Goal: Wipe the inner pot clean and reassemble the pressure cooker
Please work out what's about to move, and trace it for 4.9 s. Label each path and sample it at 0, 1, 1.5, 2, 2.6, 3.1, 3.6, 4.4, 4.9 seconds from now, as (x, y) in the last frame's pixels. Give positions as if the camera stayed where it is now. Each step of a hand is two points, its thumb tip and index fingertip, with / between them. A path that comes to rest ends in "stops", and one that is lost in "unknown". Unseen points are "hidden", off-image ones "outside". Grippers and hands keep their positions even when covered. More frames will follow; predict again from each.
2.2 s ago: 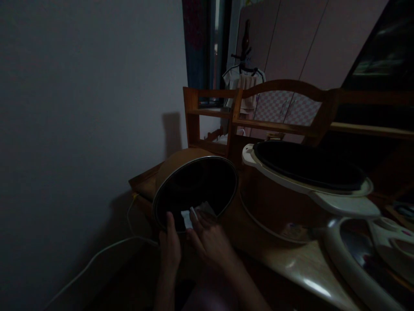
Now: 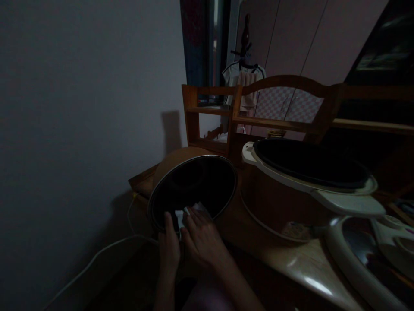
white wet wipe: (191, 217) (192, 216) (171, 211) (181, 215) (191, 217) (193, 215) (191, 223) (200, 221) (218, 212)
right hand: (183, 230)/(182, 216) (184, 231)/(184, 212) (168, 221)/(161, 205) (176, 227)/(170, 212) (186, 231)/(181, 216) (189, 231)/(182, 214) (187, 241)/(180, 223) (196, 236)/(189, 219) (214, 218)/(211, 203)

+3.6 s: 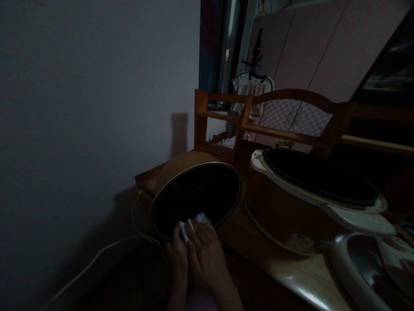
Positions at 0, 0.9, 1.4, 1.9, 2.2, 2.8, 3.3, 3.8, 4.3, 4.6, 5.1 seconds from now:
brown inner pot with black lining: (196, 194) (204, 192) stops
white wet wipe: (195, 225) (205, 224) (223, 217) (222, 219) (222, 220) (222, 219) (221, 220) (196, 223) (212, 219) stops
left hand: (179, 228)/(183, 224) (187, 218)/(178, 207) (187, 221)/(179, 209) (188, 221)/(180, 208) (188, 220)/(181, 208) (188, 220)/(179, 206) (189, 218)/(178, 205) (184, 220)/(187, 214) (185, 219)/(180, 209) stops
right hand: (191, 243)/(185, 224) (200, 239)/(194, 221) (218, 223)/(216, 207) (218, 227)/(212, 208) (217, 226)/(211, 208) (216, 226)/(212, 209) (213, 227)/(210, 209) (194, 231)/(189, 217) (208, 226)/(202, 214) (207, 227)/(203, 213) (207, 225)/(204, 209)

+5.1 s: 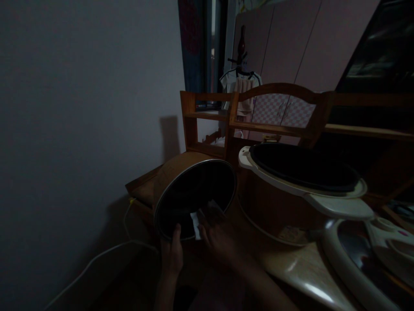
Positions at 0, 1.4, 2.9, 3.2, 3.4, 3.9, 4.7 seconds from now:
white wet wipe: (206, 220) (205, 220) (190, 222) (185, 222) (191, 222) (211, 218) (187, 221)
right hand: (199, 227)/(196, 211) (200, 228)/(196, 212) (187, 229)/(179, 217) (183, 230)/(176, 218) (188, 230)/(183, 219) (205, 227)/(199, 217) (186, 226)/(176, 222)

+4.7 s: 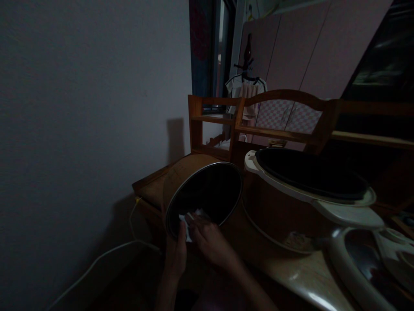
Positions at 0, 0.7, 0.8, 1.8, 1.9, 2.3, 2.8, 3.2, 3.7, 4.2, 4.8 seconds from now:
white wet wipe: (193, 223) (213, 217) (209, 218) (219, 213) (217, 214) (203, 220) (206, 225) (215, 222) (219, 226) stops
right hand: (192, 228)/(181, 223) (207, 226)/(203, 218) (204, 228)/(199, 221) (211, 222)/(207, 206) (210, 225)/(206, 213) (198, 229)/(192, 226) (203, 231)/(197, 217) (209, 231)/(205, 218) (206, 214)/(196, 207) (203, 213)/(194, 213) (203, 211)/(196, 211)

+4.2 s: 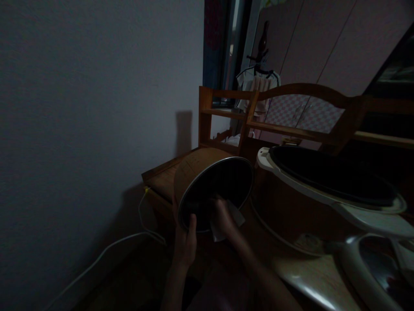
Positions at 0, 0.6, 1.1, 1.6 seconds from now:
right hand: (210, 207)/(202, 206) (210, 205)/(203, 204) (202, 203)/(206, 204) (204, 202)/(206, 200)

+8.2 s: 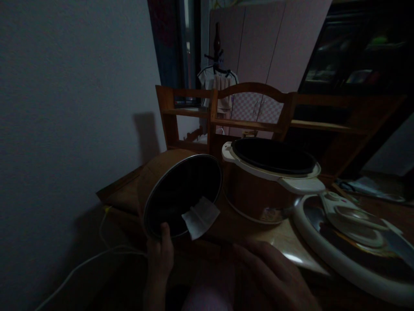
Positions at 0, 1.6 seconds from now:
white wet wipe: (201, 218) (215, 229)
right hand: (248, 280)/(237, 251) (227, 241)/(214, 222)

